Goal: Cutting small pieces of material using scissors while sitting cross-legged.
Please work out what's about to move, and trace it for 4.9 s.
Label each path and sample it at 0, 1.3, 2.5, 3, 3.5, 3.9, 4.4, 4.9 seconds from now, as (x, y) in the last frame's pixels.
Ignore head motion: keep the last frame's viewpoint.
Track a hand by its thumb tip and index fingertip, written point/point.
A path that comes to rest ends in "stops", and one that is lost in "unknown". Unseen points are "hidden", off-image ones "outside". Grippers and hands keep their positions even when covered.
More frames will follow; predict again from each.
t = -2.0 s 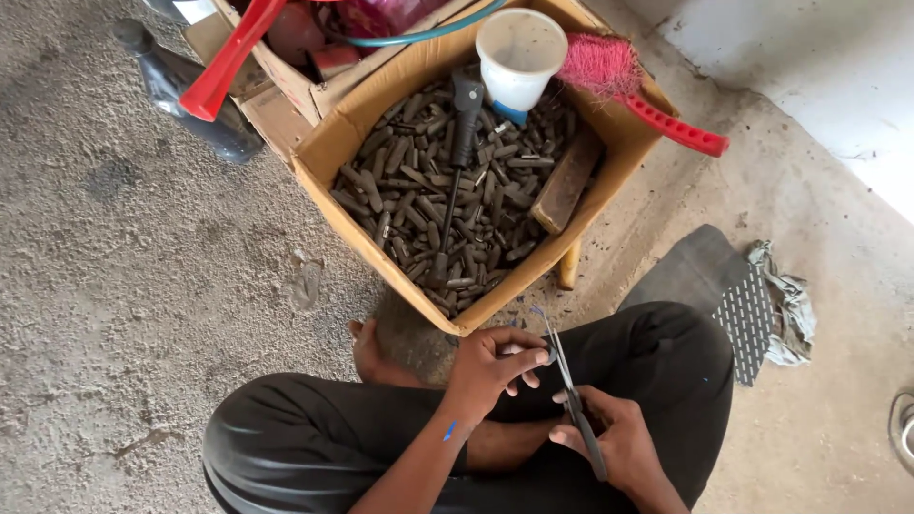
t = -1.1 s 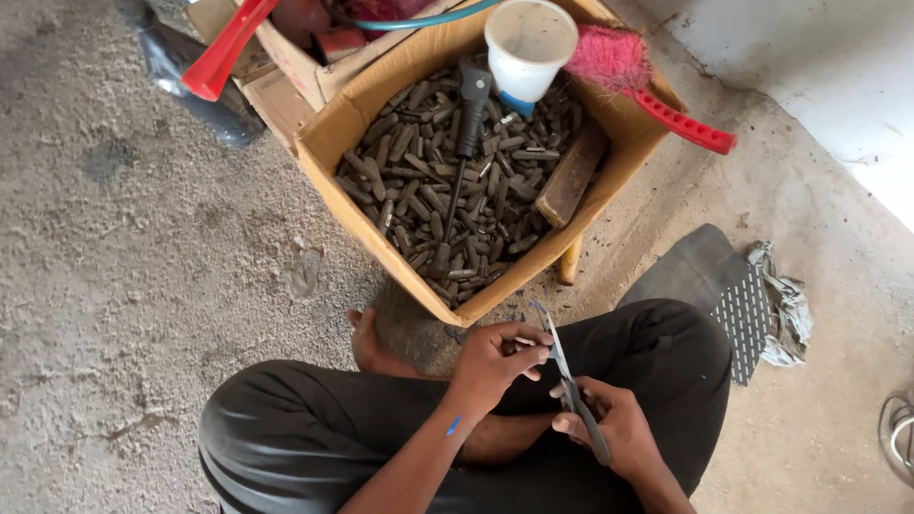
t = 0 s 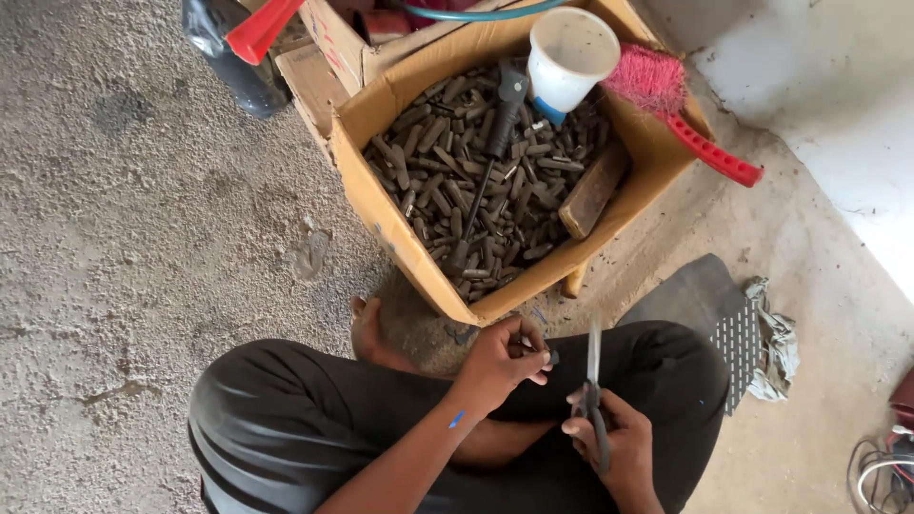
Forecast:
gray-handled scissors: (593, 391) (571, 376) (563, 374) (565, 374) (563, 371) (562, 367) (572, 372) (567, 385)
small dark piece of material: (551, 357) (548, 325) (547, 339) (548, 338) (548, 336) (553, 339) (536, 326) (541, 330)
left hand: (548, 357)/(539, 352) (539, 328)/(540, 320) (540, 341)/(542, 335) (540, 340)/(541, 335) (543, 337)/(541, 332) (547, 339)/(547, 331) (529, 324)/(530, 319) (536, 330)/(538, 324)
right hand: (563, 420)/(571, 403) (548, 399)/(550, 383) (541, 401)/(543, 381) (540, 402)/(546, 382) (534, 400)/(548, 386) (532, 395)/(548, 387) (549, 393)/(554, 384) (545, 410)/(549, 396)

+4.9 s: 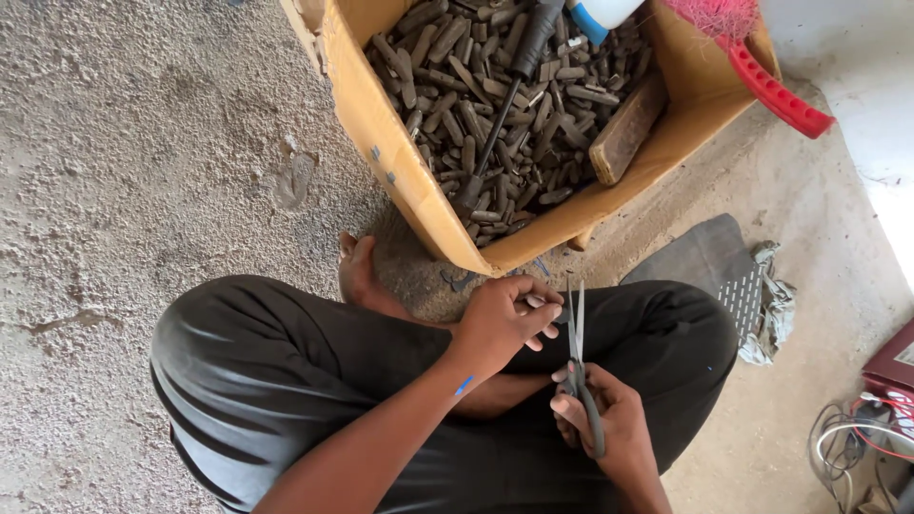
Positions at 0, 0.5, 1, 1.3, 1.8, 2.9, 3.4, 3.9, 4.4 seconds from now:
gray-handled scissors: (578, 371) (574, 366) (574, 364) (573, 364) (573, 363) (616, 349) (635, 348) (586, 367) (581, 368)
small dark piece of material: (561, 313) (564, 319) (565, 320) (563, 320) (562, 319) (568, 364) (586, 348) (574, 323) (576, 328)
left hand: (557, 312)/(559, 305) (561, 316)/(563, 312) (560, 317)/(563, 313) (560, 316)/(561, 313) (560, 315)/(561, 313) (564, 350)/(559, 327) (579, 346)/(576, 353) (569, 323)/(566, 329) (571, 327)/(568, 333)
right hand: (553, 396)/(555, 380) (548, 389)/(549, 376) (549, 387)/(550, 373) (545, 386)/(549, 375) (545, 390)/(550, 376) (577, 357)/(591, 340) (597, 353)/(609, 340) (561, 390)/(564, 375) (552, 390)/(559, 375)

